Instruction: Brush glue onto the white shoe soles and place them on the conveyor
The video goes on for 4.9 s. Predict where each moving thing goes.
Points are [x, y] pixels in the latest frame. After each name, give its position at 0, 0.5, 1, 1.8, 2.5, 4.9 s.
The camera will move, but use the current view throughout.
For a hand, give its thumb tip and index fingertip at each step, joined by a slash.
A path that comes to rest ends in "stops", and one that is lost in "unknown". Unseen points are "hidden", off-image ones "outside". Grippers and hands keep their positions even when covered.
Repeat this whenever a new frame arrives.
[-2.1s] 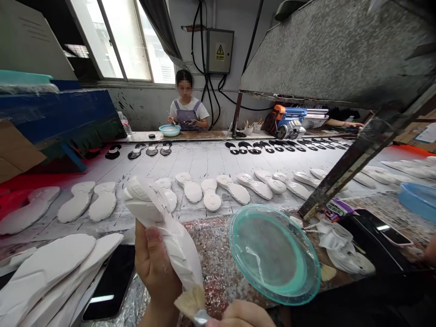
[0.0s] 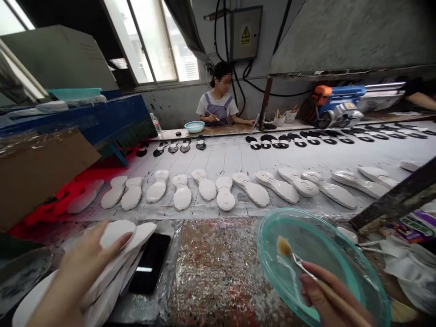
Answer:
wooden-handled glue brush: hidden hidden [356, 281] [324, 272] [314, 295] [289, 311]
white shoe sole: hidden [101, 254] [96, 245] [226, 249] [230, 250] [221, 249]

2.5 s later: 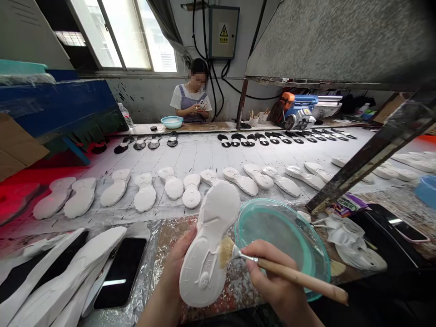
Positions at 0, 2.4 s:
wooden-handled glue brush: [281, 270] [261, 287]
left hand: [200, 226]/[214, 226] [190, 228]/[202, 233]
right hand: [253, 264]/[246, 262] [240, 273]/[235, 274]

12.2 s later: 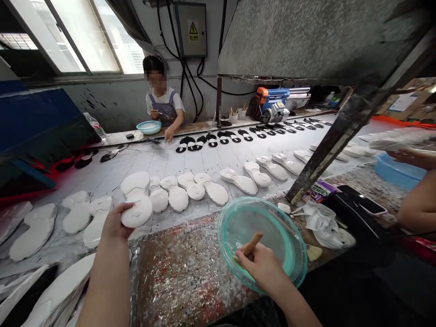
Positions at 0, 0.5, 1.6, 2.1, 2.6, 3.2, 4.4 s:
wooden-handled glue brush: [249, 247] [264, 256] [241, 293] [171, 316] [204, 304] [240, 279] [259, 243]
white shoe sole: [136, 199] [190, 235] [175, 236] [171, 239] [167, 243] [182, 251] [187, 274]
left hand: [138, 204]/[139, 200] [180, 230]/[191, 226] [162, 231]/[182, 224] unknown
right hand: [240, 248]/[244, 255] [243, 253]/[237, 256] [222, 276]/[212, 277] [166, 321]/[159, 315] [195, 315]/[185, 315] [195, 267]/[188, 264] [244, 244]/[254, 257]

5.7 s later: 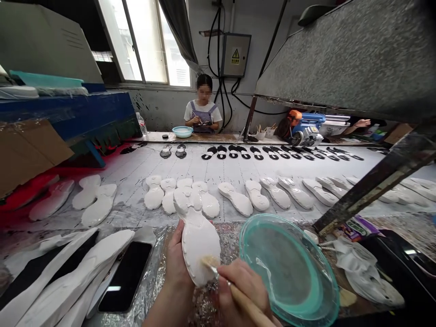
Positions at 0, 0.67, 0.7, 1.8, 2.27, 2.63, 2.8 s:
wooden-handled glue brush: [240, 297] [279, 251] [283, 253] hidden [279, 316] [282, 298] [293, 299]
white shoe sole: [197, 236] [207, 248] [207, 251] [198, 235] [200, 245] [202, 257] [203, 257]
left hand: [187, 222]/[206, 217] [202, 230]/[212, 230] [203, 231]/[212, 231] [188, 215]/[207, 210] unknown
right hand: [208, 312]/[215, 295] [246, 253]/[240, 260] [248, 249]/[241, 255] unknown

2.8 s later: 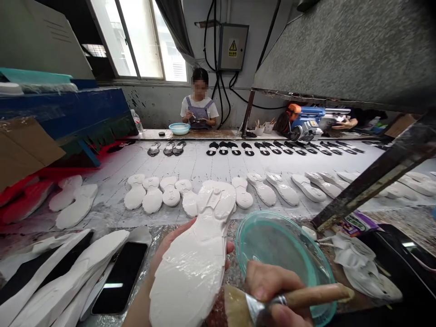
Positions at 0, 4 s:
wooden-handled glue brush: [286, 301] [284, 262]
white shoe sole: [194, 257] [144, 184]
left hand: [198, 217]/[220, 243] [145, 190]/[148, 192]
right hand: [276, 311]/[258, 296] [264, 253]/[260, 259]

